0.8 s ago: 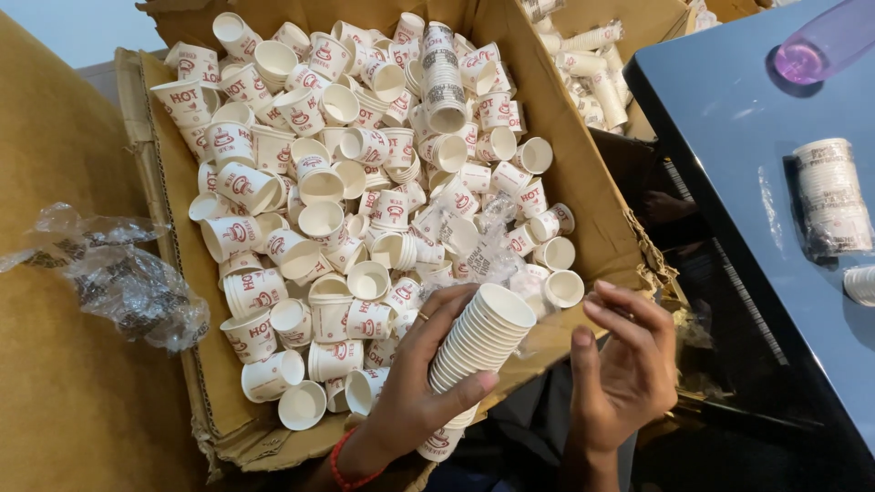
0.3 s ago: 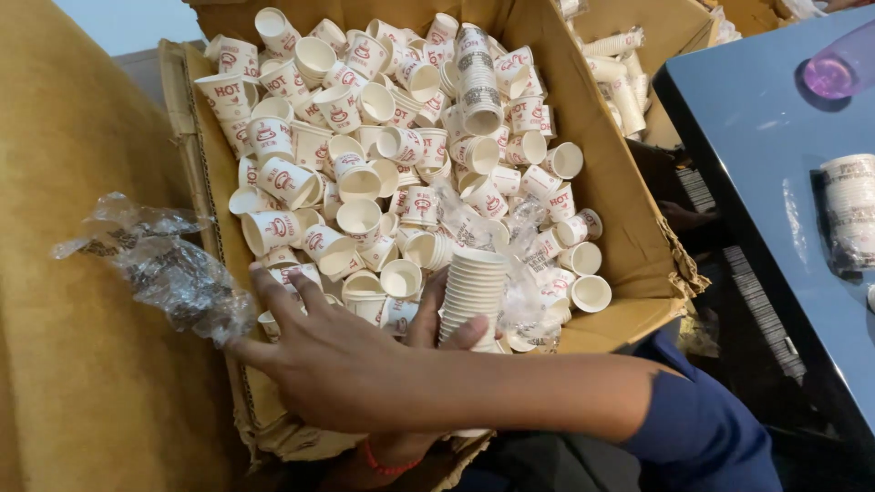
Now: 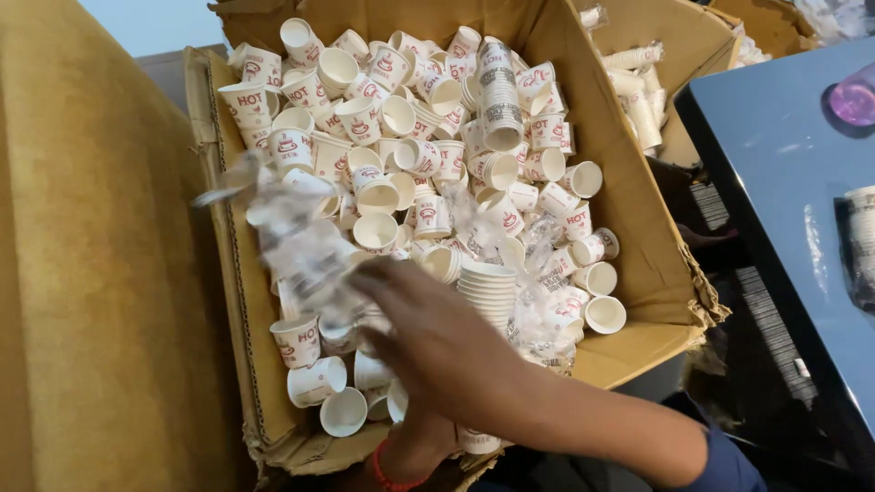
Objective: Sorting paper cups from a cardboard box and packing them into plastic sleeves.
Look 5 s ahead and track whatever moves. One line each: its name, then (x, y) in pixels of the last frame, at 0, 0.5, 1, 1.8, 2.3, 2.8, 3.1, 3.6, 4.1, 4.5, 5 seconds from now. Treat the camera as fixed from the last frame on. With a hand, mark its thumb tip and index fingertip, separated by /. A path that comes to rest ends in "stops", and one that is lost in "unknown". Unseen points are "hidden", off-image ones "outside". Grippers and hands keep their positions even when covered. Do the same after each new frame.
stack of white paper cups: (487, 301) (512, 360) (546, 471) (665, 489) (550, 457) (503, 437) (476, 420) (492, 416) (510, 402) (520, 386) (537, 333)
crumpled clear printed plastic sleeve: (294, 239) (542, 181) stops
clear printed plastic sleeve: (526, 273) (526, 273) (497, 279) (506, 298) (486, 294) (484, 261) (486, 264) (475, 268) (504, 276) (516, 271) (544, 311)
left hand: (493, 341)/(458, 279) (533, 383)/(515, 301) (487, 363)/(496, 327) (490, 345)/(503, 320) (465, 350)/(488, 328) (435, 340)/(424, 299) (422, 326)/(418, 303) (435, 327)/(438, 311) (454, 335)/(451, 319) (476, 351)/(469, 337) (524, 414)/(523, 410)
right hand: (376, 341)/(357, 277) (564, 297)/(551, 282) (588, 485)/(512, 438) outside/(643, 460) outside/(517, 440) outside/(489, 410) (448, 486)/(460, 392) (474, 471)/(509, 345) (495, 462)/(532, 350) (511, 443)/(545, 363) (532, 378)/(584, 370)

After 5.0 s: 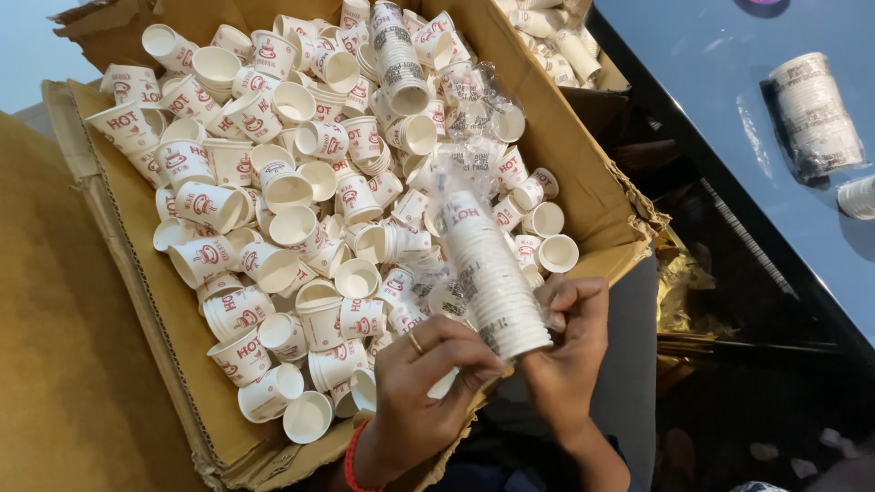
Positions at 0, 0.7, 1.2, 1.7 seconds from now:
stack of white paper cups: (492, 280) (497, 318) (481, 322) (477, 316)
clear printed plastic sleeve: (481, 253) (497, 318) (482, 320) (468, 304)
left hand: (491, 360)/(485, 355) (531, 399)/(546, 380) (490, 372)/(502, 356) (497, 383)/(476, 371)
right hand: (502, 327)/(549, 307) (549, 319)/(575, 305) (552, 384)/(617, 309) (453, 404)/(485, 324)

